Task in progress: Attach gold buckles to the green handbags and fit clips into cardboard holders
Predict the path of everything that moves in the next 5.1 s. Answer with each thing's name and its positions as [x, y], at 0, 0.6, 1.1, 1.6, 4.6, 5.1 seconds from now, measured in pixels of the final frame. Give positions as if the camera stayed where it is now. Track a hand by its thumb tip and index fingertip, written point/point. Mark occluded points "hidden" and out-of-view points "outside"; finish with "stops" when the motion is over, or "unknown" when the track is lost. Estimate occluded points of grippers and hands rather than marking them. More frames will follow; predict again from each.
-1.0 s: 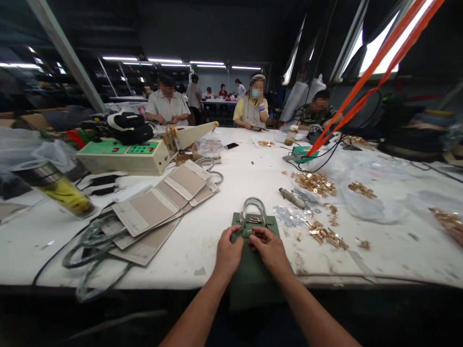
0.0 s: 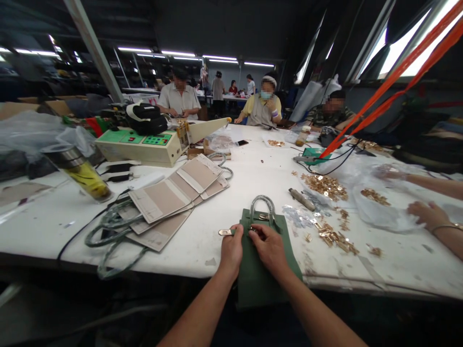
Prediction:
green handbag panel with beige lining: [264, 260] [265, 264] [259, 239] [261, 239] [258, 251] [259, 253]
left hand: [241, 226]/[245, 230] [237, 227]/[243, 230] [238, 233]/[241, 236] [240, 230]/[242, 234] [280, 239]/[280, 231] [269, 235]/[267, 233]

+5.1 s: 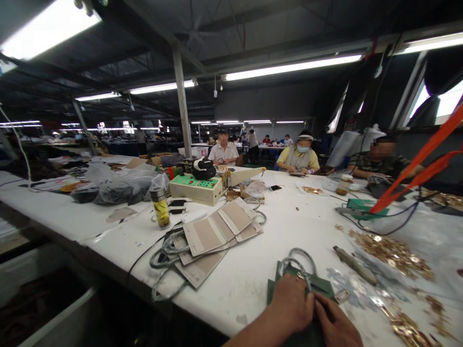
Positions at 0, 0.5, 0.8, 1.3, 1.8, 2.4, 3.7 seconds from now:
green handbag panel with beige lining: [302, 318] [302, 316] [305, 333] [311, 335] [313, 336] [315, 338] [314, 320]
gold strap buckle: hidden hidden [321, 291] [330, 301] [328, 301] [332, 302] [333, 294]
left hand: [314, 295]/[311, 293] [311, 296]/[309, 284] [307, 293]/[308, 285] [312, 297]/[310, 289] [314, 293]/[314, 290] [319, 294]/[321, 296] [295, 295]/[275, 260]

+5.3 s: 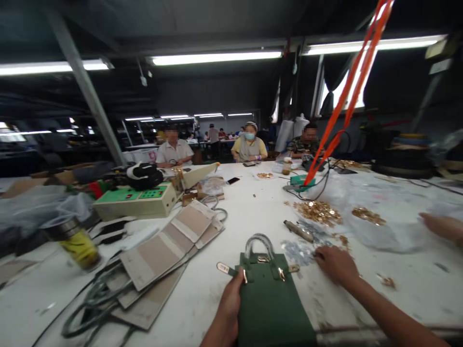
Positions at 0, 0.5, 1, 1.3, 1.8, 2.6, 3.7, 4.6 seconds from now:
green handbag panel with beige lining: [271, 302] [268, 302] [269, 302] [267, 298] [269, 295] [271, 302] [271, 312] [271, 309]
small gold clasp: hidden hidden hidden hidden [333, 256] [346, 250] [261, 264] [271, 270]
right hand: [319, 257]/[316, 258] [321, 262]/[317, 259] [321, 270]/[317, 261] [324, 265]/[317, 259] [343, 261]/[338, 257] [346, 250]/[346, 252] [269, 270]/[263, 265] [272, 275]/[269, 264]

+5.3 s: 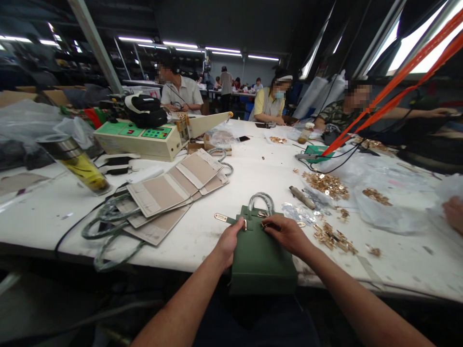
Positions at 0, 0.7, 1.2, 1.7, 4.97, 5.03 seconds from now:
green handbag panel with beige lining: [262, 252] [262, 252] [262, 250] [261, 253] [171, 184] [171, 184]
right hand: [267, 228]/[261, 225] [269, 230]/[261, 228] [268, 230]/[262, 227] [263, 231]/[258, 228] [274, 253]/[272, 242] [281, 255]/[280, 243]

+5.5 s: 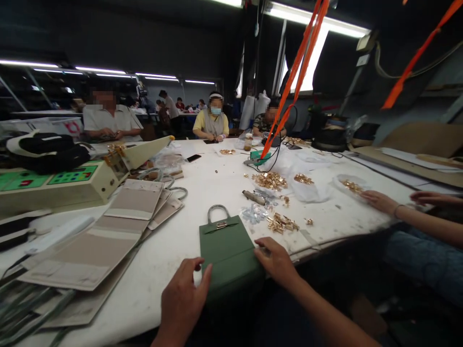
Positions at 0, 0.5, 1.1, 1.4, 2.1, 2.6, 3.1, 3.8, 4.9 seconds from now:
green handbag panel with beige lining: [228, 255] [230, 255] [230, 262] [221, 266] [220, 271] stops
gold strap buckle: hidden [275, 228] [241, 238] [216, 250] [208, 253] [202, 244] [195, 244] stops
left hand: [206, 268]/[202, 264] [214, 236]/[207, 228] [208, 236]/[206, 233] [200, 237]/[196, 242] [187, 239]/[201, 245] [185, 241]/[201, 249] [185, 241]/[202, 250] [184, 242]/[199, 252] [188, 242]/[201, 251]
right hand: [258, 249]/[255, 243] [276, 233]/[276, 229] [241, 239]/[241, 231] [216, 249]/[216, 247] [211, 253]/[209, 253] [202, 246]/[202, 241] [198, 245]/[193, 245] [200, 245]/[199, 242] [200, 246]/[197, 242]

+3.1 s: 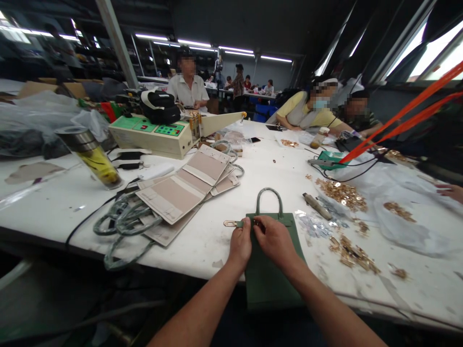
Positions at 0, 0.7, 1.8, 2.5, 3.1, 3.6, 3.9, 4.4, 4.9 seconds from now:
right hand: [257, 225]/[251, 222] [259, 226]/[257, 222] [258, 226]/[256, 222] [258, 226]/[253, 224] [257, 227]/[251, 225] [257, 230]/[257, 230] [256, 227]/[256, 229] [256, 225]/[258, 228] [256, 224]/[258, 225]

